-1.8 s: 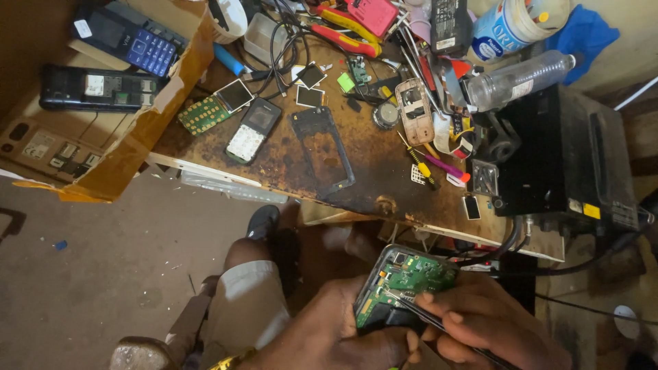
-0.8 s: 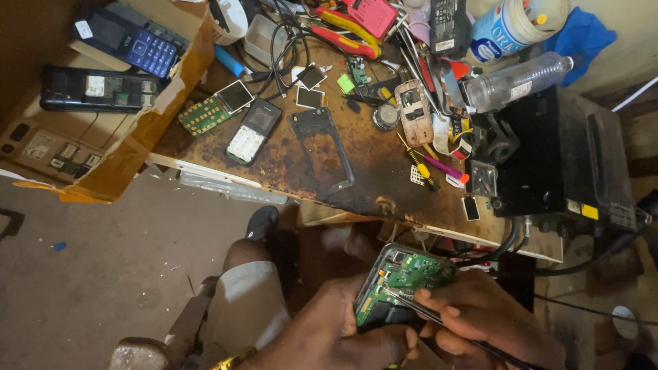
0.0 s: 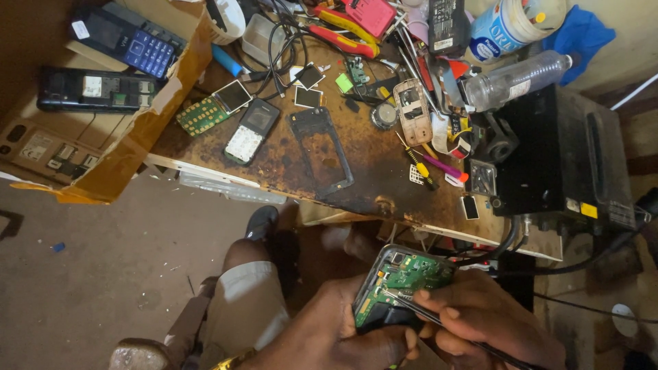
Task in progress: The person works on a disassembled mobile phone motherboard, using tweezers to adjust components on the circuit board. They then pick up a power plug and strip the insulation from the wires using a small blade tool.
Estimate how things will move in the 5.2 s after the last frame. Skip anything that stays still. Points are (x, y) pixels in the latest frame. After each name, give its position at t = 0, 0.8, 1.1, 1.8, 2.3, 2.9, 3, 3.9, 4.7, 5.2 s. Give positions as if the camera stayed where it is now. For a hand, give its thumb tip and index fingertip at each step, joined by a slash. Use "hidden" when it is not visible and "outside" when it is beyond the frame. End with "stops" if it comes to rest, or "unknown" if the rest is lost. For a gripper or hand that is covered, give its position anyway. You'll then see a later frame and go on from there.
right hand: (456, 328)/(431, 301) (462, 339)/(440, 307) (468, 350)/(441, 308) (462, 342)/(443, 306) (443, 341)/(444, 315) (460, 342)/(442, 312) (467, 347)/(444, 312) (467, 349)/(441, 312) (462, 344)/(445, 307) (456, 354)/(443, 315)

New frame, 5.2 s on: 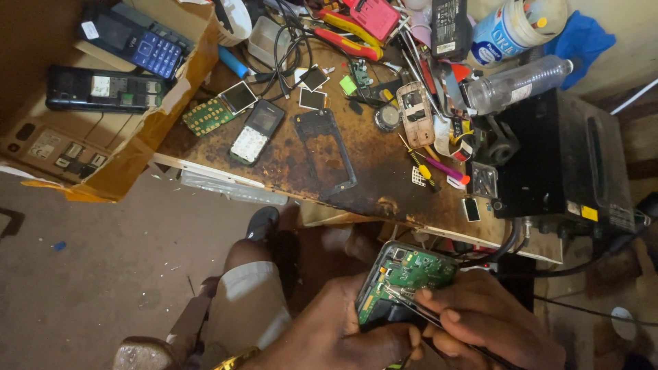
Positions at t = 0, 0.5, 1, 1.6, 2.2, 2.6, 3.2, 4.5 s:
black metal tweezers: (450, 329) (449, 328) (447, 328) (444, 328) (445, 328) (445, 328) (446, 328) (582, 298)
left hand: (422, 323)/(440, 306) (420, 324)/(437, 310) (419, 326)/(437, 315) (425, 324)/(439, 309) (421, 326)/(444, 305) (425, 323)/(445, 296) (424, 328)/(439, 309) (387, 273)/(388, 234)
right hand: (456, 352)/(444, 314) (459, 348)/(442, 309) (457, 349)/(444, 315) (456, 339)/(441, 306) (455, 336)/(441, 310) (456, 337)/(441, 310) (457, 338)/(442, 309) (593, 301)/(558, 290)

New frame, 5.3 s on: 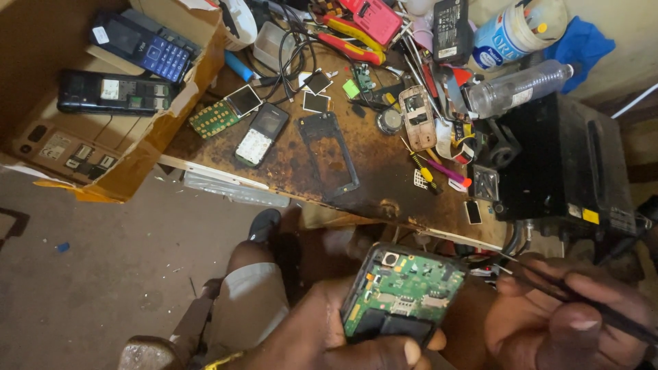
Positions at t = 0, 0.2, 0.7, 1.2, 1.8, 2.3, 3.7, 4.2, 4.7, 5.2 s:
disassembled smartphone with green circuit board: (399, 306) (412, 333) hidden hidden hidden hidden hidden hidden hidden (328, 160)
black metal tweezers: (578, 298) (576, 297) (553, 281) (547, 258) (499, 126) (382, 97) (387, 111) stops
left hand: (418, 338)/(440, 331) (261, 248)/(332, 252) (232, 286)/(237, 267) (235, 295)/(238, 274) (242, 287)/(243, 268) (242, 296)/(243, 278) unknown
right hand: (587, 309)/(584, 277) (591, 314)/(581, 278) (579, 307)/(570, 281) (555, 270)/(532, 248) (484, 127)/(481, 124) (387, 119)/(395, 113) (449, 73)/(449, 74) (470, 88)/(470, 92) (518, 94)/(515, 97) (522, 109)/(514, 114)

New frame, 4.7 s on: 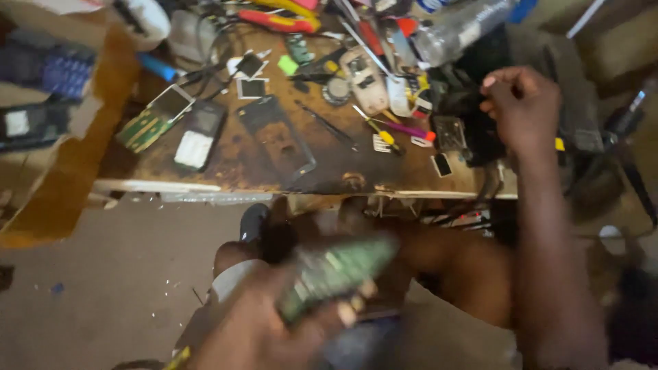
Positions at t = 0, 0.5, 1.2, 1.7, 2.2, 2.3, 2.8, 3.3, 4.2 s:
right hand: (488, 82)/(485, 85) (495, 96)/(487, 102) (395, 95)/(397, 98) (384, 110)/(385, 90) (372, 105)/(373, 94) (368, 105)/(368, 96) (377, 98)/(377, 97) (387, 98)/(386, 94) (414, 89)/(411, 82)

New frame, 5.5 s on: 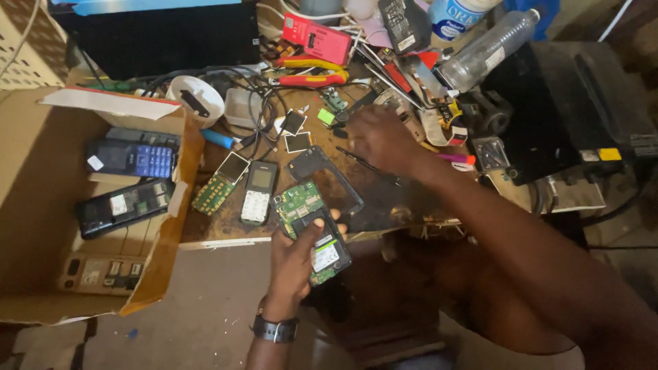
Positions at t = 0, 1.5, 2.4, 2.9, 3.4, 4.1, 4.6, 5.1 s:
right hand: (354, 140)/(354, 133) (375, 112)/(374, 92) (292, 154)/(285, 147) (282, 153)/(271, 143) (281, 158)/(274, 145) (319, 142)/(311, 128) (390, 124)/(387, 121) (476, 101)/(475, 102)

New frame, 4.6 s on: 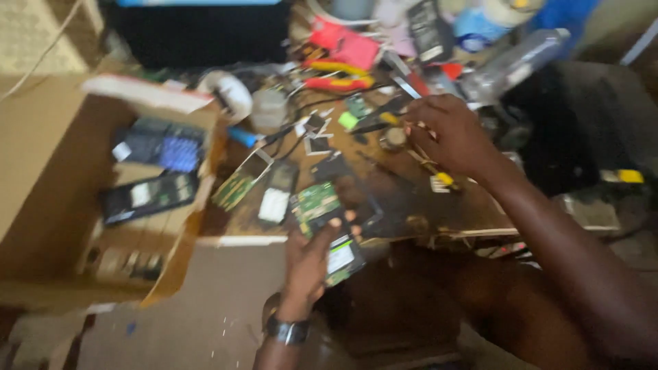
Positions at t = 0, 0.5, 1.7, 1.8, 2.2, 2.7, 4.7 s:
disassembled smartphone with green circuit board: (328, 232) (311, 231) (301, 235) (302, 233) (301, 234) (299, 233) (321, 216)
left hand: (332, 215)/(330, 203) (322, 219)/(328, 213) (314, 223)/(316, 215) (315, 223)/(318, 215) (314, 222)/(316, 213) (311, 222)/(314, 213) (331, 204)/(339, 199)
right hand: (409, 126)/(405, 123) (497, 109)/(494, 110) (486, 117)/(482, 109) (442, 162)/(439, 140) (367, 257)/(359, 234) (359, 239)/(348, 217) unknown

